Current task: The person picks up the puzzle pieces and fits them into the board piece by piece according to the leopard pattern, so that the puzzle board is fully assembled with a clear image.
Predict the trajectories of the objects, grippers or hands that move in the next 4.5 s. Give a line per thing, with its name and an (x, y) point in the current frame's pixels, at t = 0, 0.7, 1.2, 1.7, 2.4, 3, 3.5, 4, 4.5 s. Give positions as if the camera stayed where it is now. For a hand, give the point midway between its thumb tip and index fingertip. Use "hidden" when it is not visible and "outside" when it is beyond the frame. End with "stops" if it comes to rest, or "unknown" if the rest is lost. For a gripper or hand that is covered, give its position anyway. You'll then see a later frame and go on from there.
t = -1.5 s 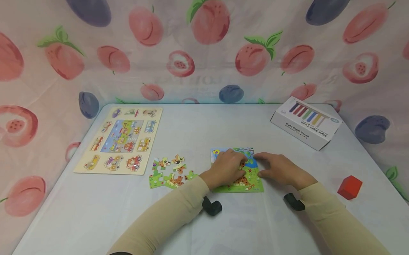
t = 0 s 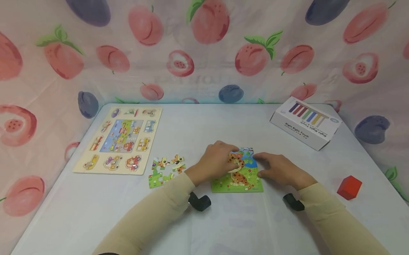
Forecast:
jigsaw piece with leopard face: (177, 161) (177, 161) (177, 161) (178, 162) (179, 160) (190, 158) (203, 159) (217, 163) (226, 164)
left hand: (240, 158) (206, 155) (187, 156) (178, 162) (178, 162) (189, 160) (202, 161) (216, 163) (225, 165)

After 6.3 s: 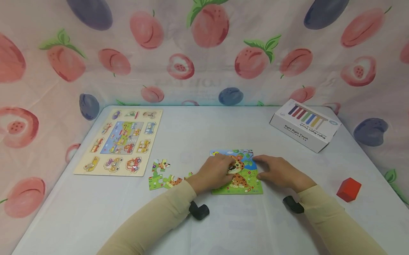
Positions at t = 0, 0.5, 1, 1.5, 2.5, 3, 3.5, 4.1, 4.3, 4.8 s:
left hand: (233, 171) (234, 171) (235, 170) (233, 166) (191, 162) (172, 165) (161, 164) stops

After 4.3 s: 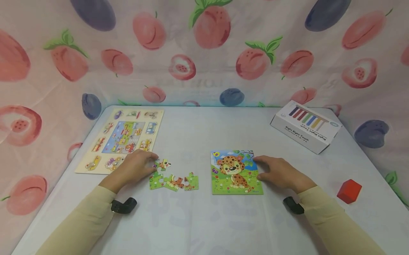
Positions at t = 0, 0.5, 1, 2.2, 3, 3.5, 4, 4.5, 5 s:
jigsaw piece with leopard cheek and butterfly: (162, 166) (162, 164) (162, 159) (204, 167) (219, 171) (221, 170) stops
left hand: (159, 164) (160, 163) (160, 161) (200, 167) (214, 171) (218, 170) (220, 169) (225, 171) (226, 170)

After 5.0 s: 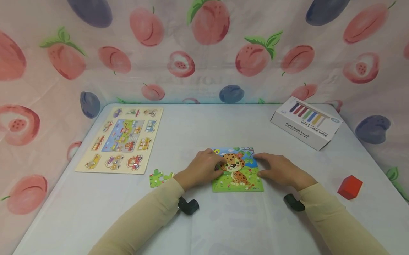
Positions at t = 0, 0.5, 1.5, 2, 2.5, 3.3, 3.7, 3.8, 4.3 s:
left hand: (226, 168) (226, 169) (206, 166) (190, 165) (173, 162) (159, 174) stops

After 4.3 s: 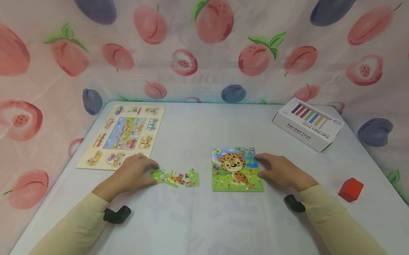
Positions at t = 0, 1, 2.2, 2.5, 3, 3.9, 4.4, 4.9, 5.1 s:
green grass corner jigsaw piece: (158, 176) (166, 166) (217, 179) (219, 181) stops
left hand: (160, 175) (167, 164) (216, 177) (219, 178) (222, 179) stops

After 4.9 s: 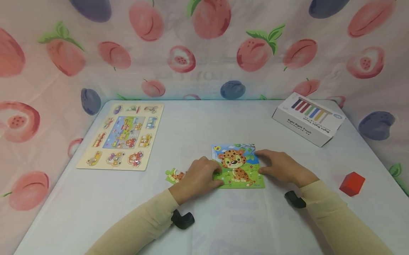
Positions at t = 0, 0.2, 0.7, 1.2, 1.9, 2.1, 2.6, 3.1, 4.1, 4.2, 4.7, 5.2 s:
left hand: (224, 179) (224, 179) (225, 176) (223, 175) (193, 164) (186, 164) (176, 167) (177, 174) (171, 175) (169, 175) (169, 173) (171, 172)

